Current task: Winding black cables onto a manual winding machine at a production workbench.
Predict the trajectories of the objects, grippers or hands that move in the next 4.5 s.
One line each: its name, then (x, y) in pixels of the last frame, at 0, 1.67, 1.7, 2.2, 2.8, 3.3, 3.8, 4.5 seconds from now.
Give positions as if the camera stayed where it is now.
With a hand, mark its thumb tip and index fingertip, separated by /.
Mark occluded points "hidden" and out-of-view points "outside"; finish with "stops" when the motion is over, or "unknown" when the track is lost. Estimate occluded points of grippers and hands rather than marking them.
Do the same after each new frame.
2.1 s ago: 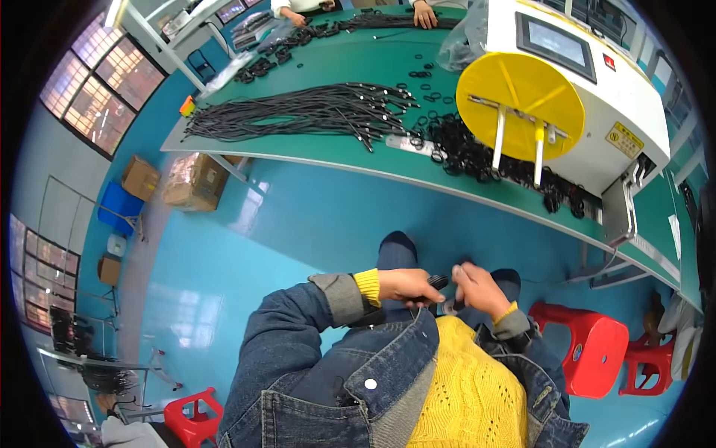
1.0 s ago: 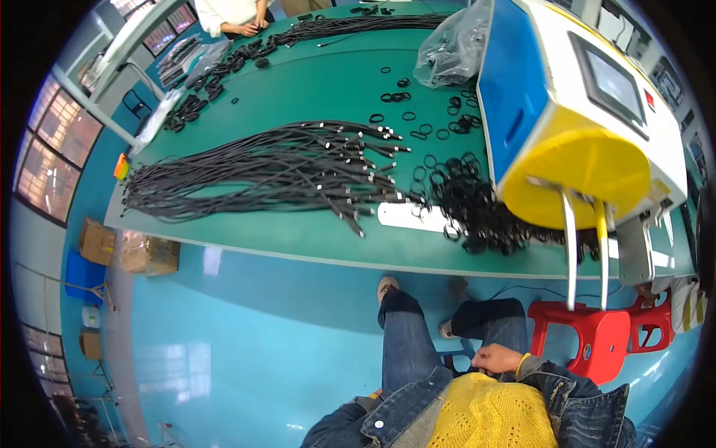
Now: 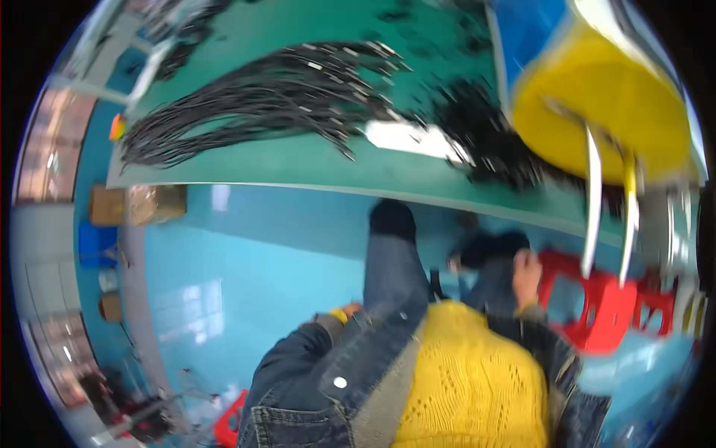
black cable: hidden (275, 92) (264, 86) (256, 94) (205, 76) (449, 315) (586, 164) (559, 122)
left hand: (365, 310)/(367, 312) (266, 88)/(262, 89) (262, 83)/(258, 83) (256, 101)/(260, 86) (211, 78)/(219, 78) (434, 294)/(432, 288) (586, 174)/(587, 162) (551, 132)/(549, 116)
right hand: (518, 255)/(517, 257) (540, 282)/(536, 281) (538, 283)/(534, 282) (544, 276)/(541, 276) (520, 293)/(517, 287) (558, 305)/(584, 308) (614, 203)/(629, 197) (570, 240)/(572, 234)

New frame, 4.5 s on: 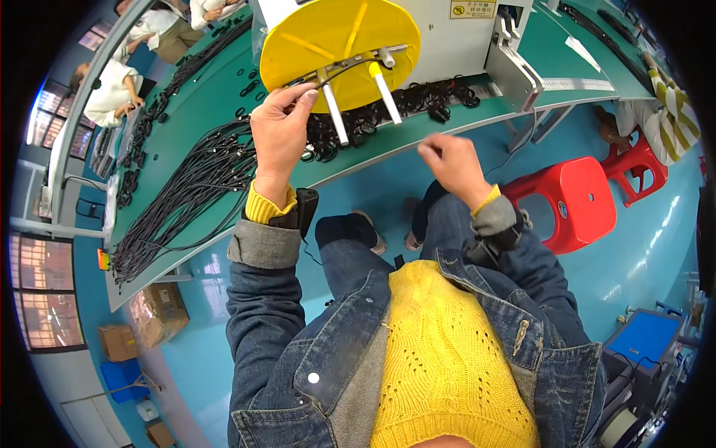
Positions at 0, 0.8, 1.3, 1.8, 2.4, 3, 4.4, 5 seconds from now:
black cable: (317, 86) (320, 87) (352, 83) (352, 84) (352, 87) (359, 82) (365, 85) (375, 96)
left hand: (313, 96)/(311, 89) (301, 114)/(299, 102) (322, 115)/(319, 109) (331, 113)/(323, 113) (324, 107)/(319, 108) (340, 98)/(340, 87) (365, 101)/(334, 64) (374, 106)/(353, 108)
right hand: (423, 146)/(425, 142) (422, 184)/(422, 183) (423, 180)/(423, 179) (377, 150)/(364, 146) (382, 105)/(369, 105) (398, 89)/(389, 89) (391, 95)/(393, 62) (377, 106)/(385, 86)

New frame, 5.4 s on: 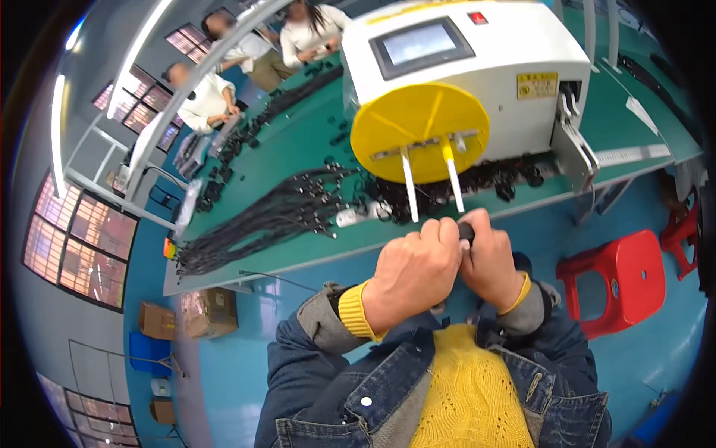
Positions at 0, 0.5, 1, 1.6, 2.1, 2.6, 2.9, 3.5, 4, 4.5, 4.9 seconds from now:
black cable: (463, 233) (463, 305) (439, 299) (438, 296) (438, 291) (436, 287) (437, 289) (444, 284) (434, 272) (437, 256) (428, 229)
left hand: (457, 251)/(444, 246) (471, 320)/(473, 288) (452, 309)/(449, 314) (451, 292)/(451, 306) (448, 293)/(445, 305) (445, 276)/(457, 280) (436, 273)/(453, 280) (457, 301)/(453, 300) (450, 277)/(449, 281) (455, 256)/(454, 258) (446, 230)/(449, 231)
right hand: (455, 240)/(467, 222) (467, 300)/(462, 289) (453, 289)/(453, 280) (451, 287)/(452, 279) (449, 288)/(446, 277) (430, 310)/(436, 256) (430, 317)/(433, 264) (435, 283)/(448, 279) (451, 203)/(452, 198) (467, 192)/(468, 189) (466, 198)/(464, 196)

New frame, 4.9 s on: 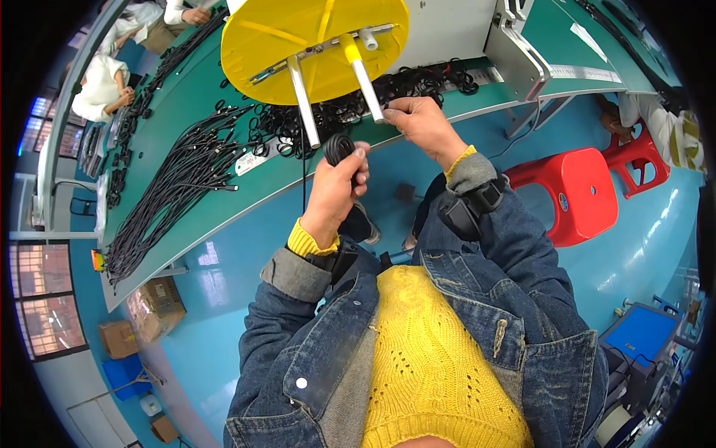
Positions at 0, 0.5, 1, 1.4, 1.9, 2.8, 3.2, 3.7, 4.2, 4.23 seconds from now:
black cable: (341, 156) (348, 151) (387, 203) (361, 202) (375, 209) (371, 213) (337, 220) hidden hidden hidden
small black elastic band: (386, 109) (386, 145) (395, 200) (367, 200) (373, 209) (370, 212) (337, 220) hidden hidden hidden
left hand: (364, 153)/(368, 154) (370, 147)/(373, 150) (396, 220)/(401, 218) (352, 188)/(386, 196) (366, 190)/(384, 213) (362, 196)/(395, 206) (320, 209)/(355, 202) (134, 126)/(148, 127) (294, 130)/(282, 128) (291, 125)/(279, 125)
right hand: (384, 113)/(381, 111) (394, 147)/(384, 148) (403, 200)/(389, 187) (397, 190)/(397, 187) (373, 211)/(379, 208) (383, 171)/(392, 195) (394, 200)/(403, 216) (397, 221)/(406, 229) (403, 221)/(412, 229) (403, 221)/(413, 229)

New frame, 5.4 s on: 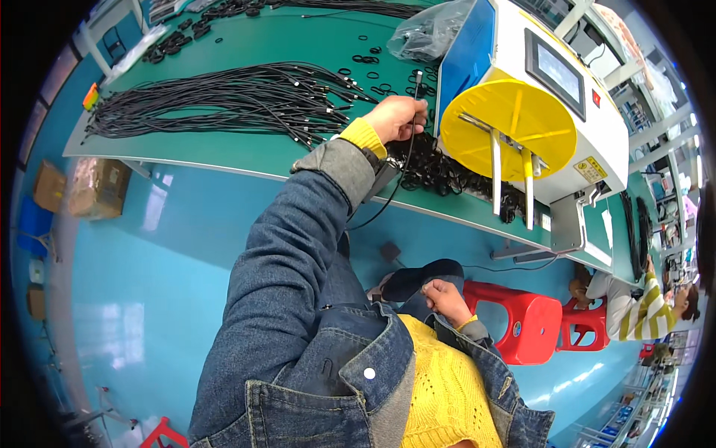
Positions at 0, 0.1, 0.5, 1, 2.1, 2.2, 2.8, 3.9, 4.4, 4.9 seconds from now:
black cable: (406, 160) (405, 157) (374, 142) (506, 225) (518, 160) (516, 158) (520, 168) (540, 189) (536, 196) (535, 199)
left hand: (425, 101)/(428, 115) (420, 93)/(425, 106) (406, 75)/(427, 84) (489, 233)/(475, 239) (473, 146)/(473, 137) (473, 144)/(473, 135) (465, 166)/(467, 152) (505, 183)/(517, 151) (508, 192)/(515, 155) (509, 199)/(506, 188)
right hand: (424, 288)/(423, 295) (423, 287)/(422, 293) (421, 283)/(420, 288) (524, 233)/(539, 218) (491, 255)/(489, 255) (489, 258)/(487, 259) (474, 268)/(471, 268) (500, 196)/(536, 169) (497, 196)/(532, 172) (502, 195)/(516, 185)

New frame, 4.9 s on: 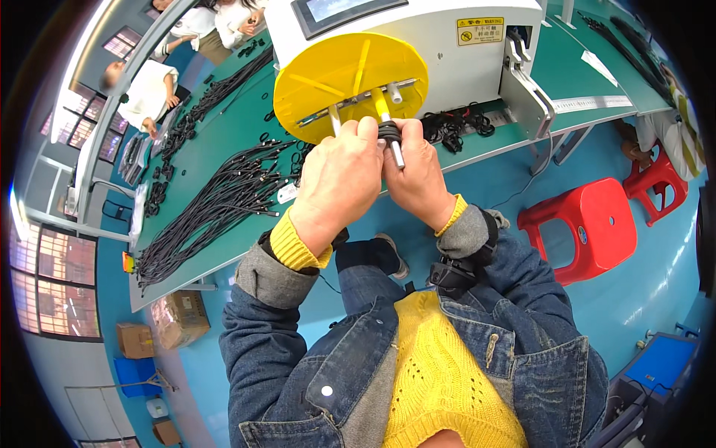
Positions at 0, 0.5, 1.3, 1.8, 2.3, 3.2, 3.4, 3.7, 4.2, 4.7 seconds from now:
black cable: (386, 133) (400, 242) (401, 271) (402, 259) (401, 248) (395, 243) (383, 230) (378, 233) (382, 245) (388, 252)
small black elastic band: hidden hidden hidden hidden hidden (478, 97) (435, 174) (401, 225) (403, 225) (400, 249)
left hand: (380, 150)/(367, 145) (395, 229)/(388, 226) (421, 273)/(420, 280) (415, 269)/(412, 272) (417, 255)/(415, 256) (411, 248)/(410, 248) (401, 232)/(402, 233) (394, 232)/(396, 235) (399, 247)/(398, 249) (403, 270)/(403, 264)
right hand: (383, 148)/(391, 127) (405, 226)/(405, 218) (407, 262)/(407, 254) (417, 251)/(413, 238) (497, 118)/(498, 115) (479, 95)/(481, 94) (441, 164)/(443, 165) (395, 218)/(399, 217) (410, 240)/(401, 237) (402, 248)/(400, 246)

